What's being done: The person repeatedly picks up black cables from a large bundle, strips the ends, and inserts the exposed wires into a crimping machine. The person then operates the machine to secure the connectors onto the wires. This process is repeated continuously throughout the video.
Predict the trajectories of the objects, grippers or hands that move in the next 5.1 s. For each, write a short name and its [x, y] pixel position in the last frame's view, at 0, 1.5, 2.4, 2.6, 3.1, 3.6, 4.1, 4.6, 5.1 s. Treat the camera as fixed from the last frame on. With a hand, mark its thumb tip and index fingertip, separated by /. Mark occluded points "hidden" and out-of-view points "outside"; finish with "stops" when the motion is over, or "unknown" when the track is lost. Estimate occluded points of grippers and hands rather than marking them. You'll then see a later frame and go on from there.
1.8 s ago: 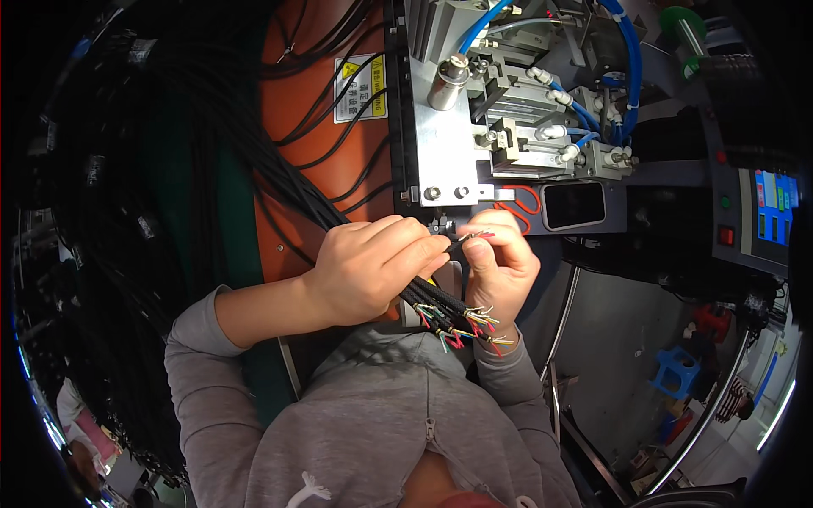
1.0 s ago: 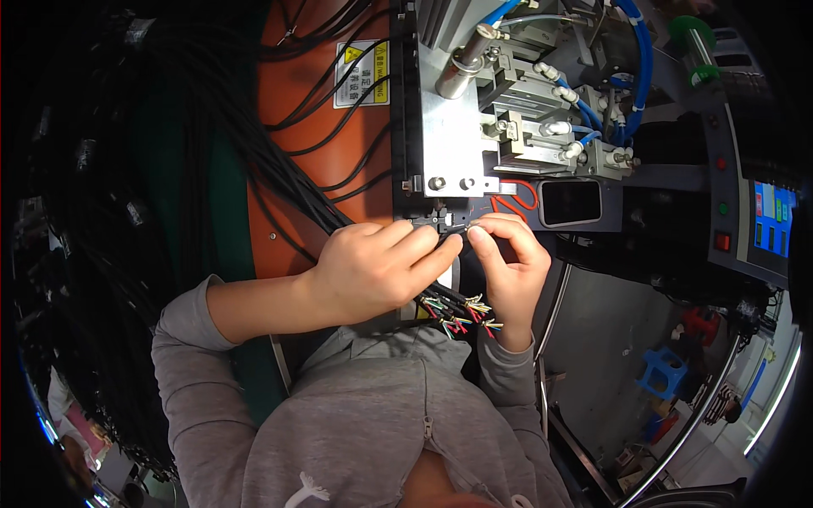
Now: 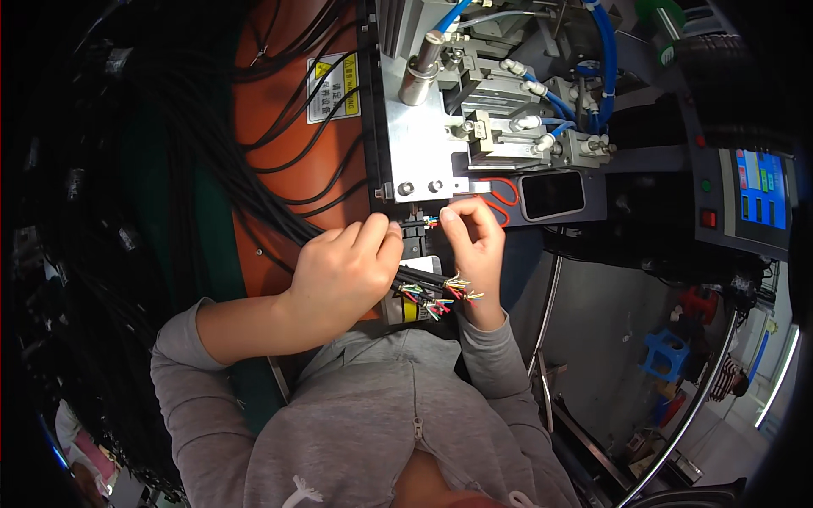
left hand: [380, 251]/[386, 233] [405, 263]/[424, 240] [407, 242]/[418, 225] [399, 242]/[411, 225] [409, 260]/[430, 230] [415, 270]/[426, 233] [406, 268]/[408, 254] [407, 253]/[434, 234] [400, 244]/[424, 223]
right hand: [439, 216]/[444, 216] [445, 246]/[452, 242] [437, 216]/[438, 215] [438, 215]/[442, 212] [452, 259]/[457, 247] [441, 251]/[457, 239] [429, 242]/[449, 235] [451, 228]/[457, 229] [442, 218]/[443, 224]

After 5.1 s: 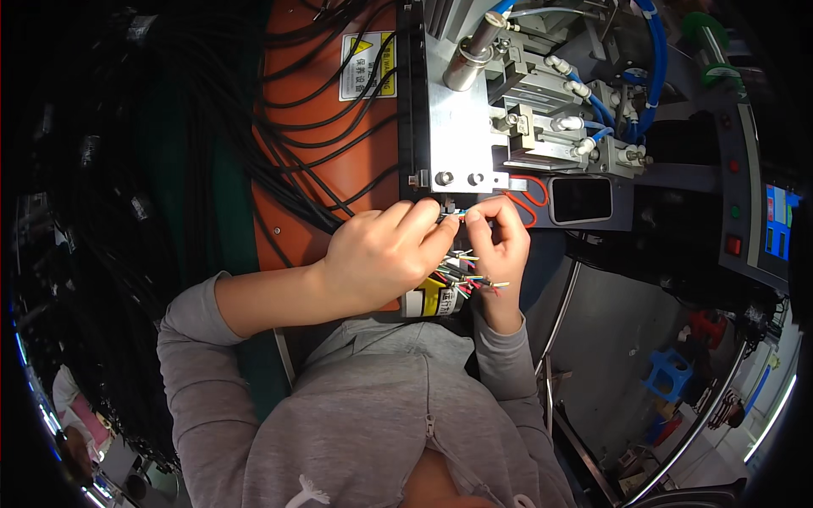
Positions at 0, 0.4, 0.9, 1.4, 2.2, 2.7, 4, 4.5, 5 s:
left hand: [426, 234]/[453, 215] [411, 237]/[421, 222] [438, 259]/[459, 230] [436, 246]/[437, 230] [427, 236]/[452, 219] [413, 234]/[422, 221] [431, 246]/[433, 234] [428, 242]/[459, 217] [426, 234]/[442, 216]
right hand: [470, 212]/[471, 217] [464, 208]/[468, 209] [463, 251]/[486, 238] [455, 227]/[474, 227] [467, 216]/[474, 223] [467, 208]/[471, 211] [459, 234]/[476, 230] [470, 217]/[474, 217] [465, 213]/[464, 219]

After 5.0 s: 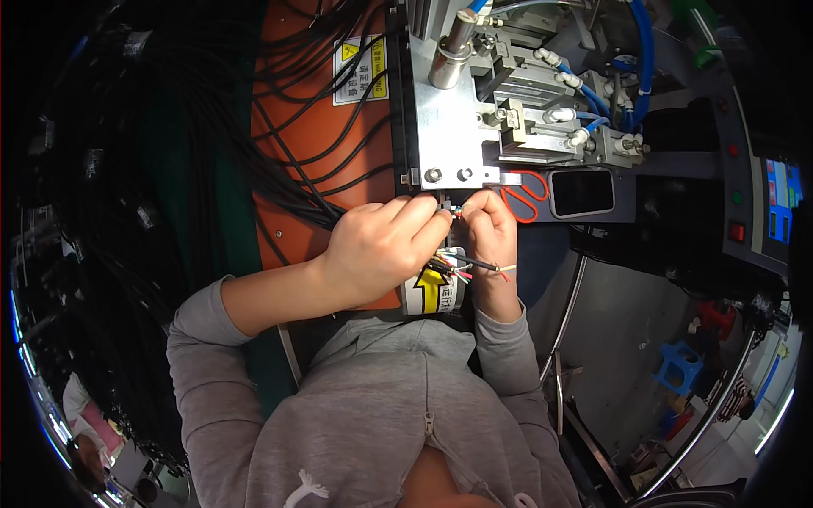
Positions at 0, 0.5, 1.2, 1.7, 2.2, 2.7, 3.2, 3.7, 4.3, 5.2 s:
left hand: [424, 232]/[438, 214] [399, 233]/[409, 216] [442, 253]/[434, 238] [426, 247]/[436, 231] [423, 244]/[438, 219] [427, 228]/[436, 214] [396, 235]/[401, 222] [443, 267]/[463, 241] [425, 245]/[429, 234] [427, 233]/[435, 219]
right hand: [463, 210]/[462, 216] [472, 285]/[471, 248] [448, 233]/[462, 222] [458, 243]/[470, 239] [467, 220]/[471, 220] [468, 205]/[467, 213] [430, 274]/[426, 251] [461, 273]/[484, 257] [457, 229]/[474, 228] [465, 207]/[463, 215]

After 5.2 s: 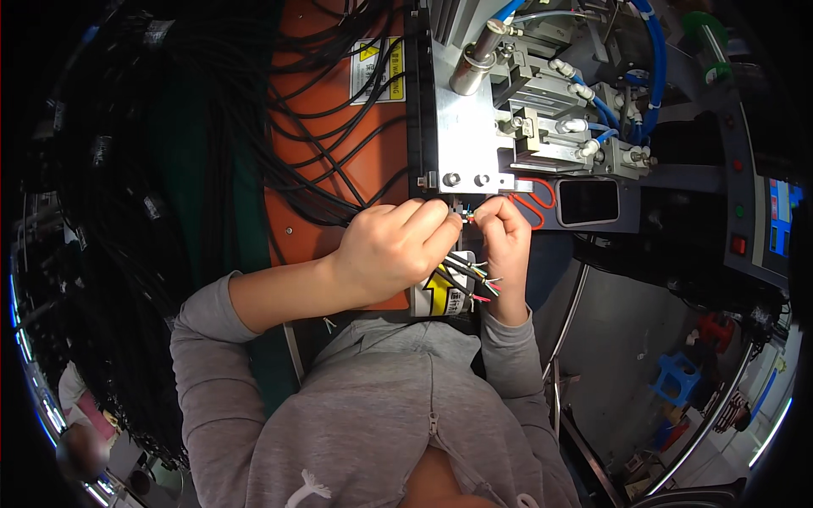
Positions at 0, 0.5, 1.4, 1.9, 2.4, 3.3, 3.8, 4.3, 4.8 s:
left hand: [437, 235]/[446, 222] [412, 240]/[419, 226] [438, 245]/[442, 233] [435, 243]/[463, 221] [436, 238]/[446, 224] [402, 241]/[416, 213] [445, 256]/[450, 235] [436, 249]/[445, 237] [435, 243]/[458, 220]
right hand: [475, 212]/[472, 219] [482, 215]/[488, 208] [465, 228]/[482, 225] [477, 215]/[483, 215] [474, 215]/[474, 221] [478, 254]/[490, 240] [470, 240]/[491, 224] [471, 240]/[484, 240] [475, 223]/[480, 226]

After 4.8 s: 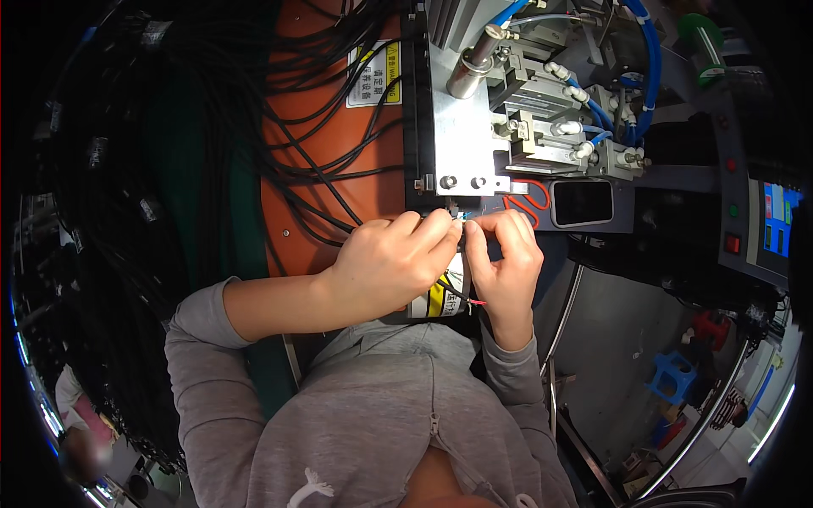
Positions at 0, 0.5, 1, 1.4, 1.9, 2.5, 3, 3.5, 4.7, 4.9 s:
bundle of black cables: [267, 147] [266, 140] [266, 136] [268, 132] [270, 130] [268, 130] [269, 125] [264, 131] [274, 113] [274, 110]
left hand: [432, 244]/[454, 222] [432, 233]/[446, 215] [399, 235]/[413, 216] [446, 271]/[453, 240] [430, 249]/[427, 245] [433, 239]/[457, 222] [429, 233]/[444, 218] [392, 239]/[408, 221] [442, 252]/[426, 244] [440, 254]/[429, 243]
right hand: [472, 225]/[476, 227] [473, 208]/[472, 215] [442, 277]/[444, 260] [459, 260]/[478, 245] [460, 231]/[478, 230] [471, 223]/[478, 230] [470, 208]/[471, 216] [423, 261]/[416, 243] [455, 245]/[474, 220] [450, 238]/[465, 222]

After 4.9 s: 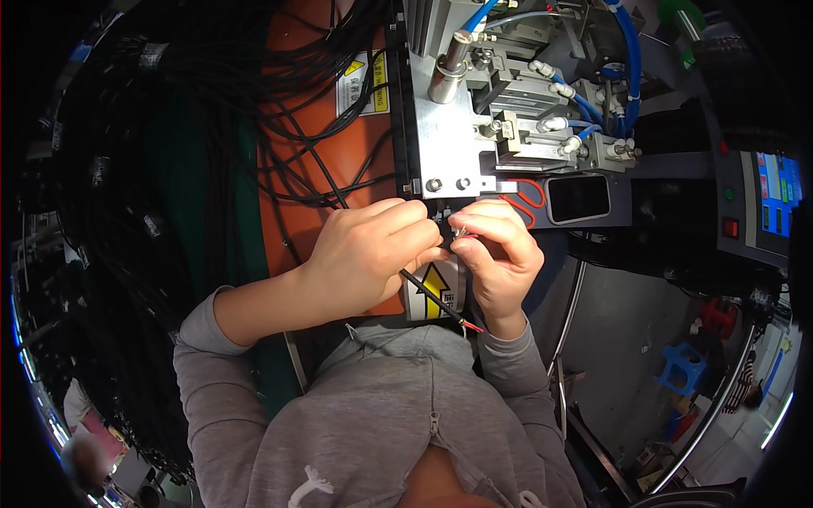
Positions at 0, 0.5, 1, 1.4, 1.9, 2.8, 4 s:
bundle of black cables: [267, 127] [266, 128] [265, 128] [264, 123] [263, 118] [261, 116] [249, 113]
left hand: [434, 257]/[422, 246] [422, 246]/[433, 234] [427, 246]/[452, 225] [425, 239]/[429, 229] [433, 257]/[446, 235] [426, 252]/[424, 244] [434, 236]/[448, 221]
right hand: [442, 240]/[456, 224] [459, 243]/[467, 240] [466, 224]/[471, 229] [467, 209]/[466, 216] [461, 268]/[473, 256] [451, 237]/[468, 231] [470, 213]/[468, 215]

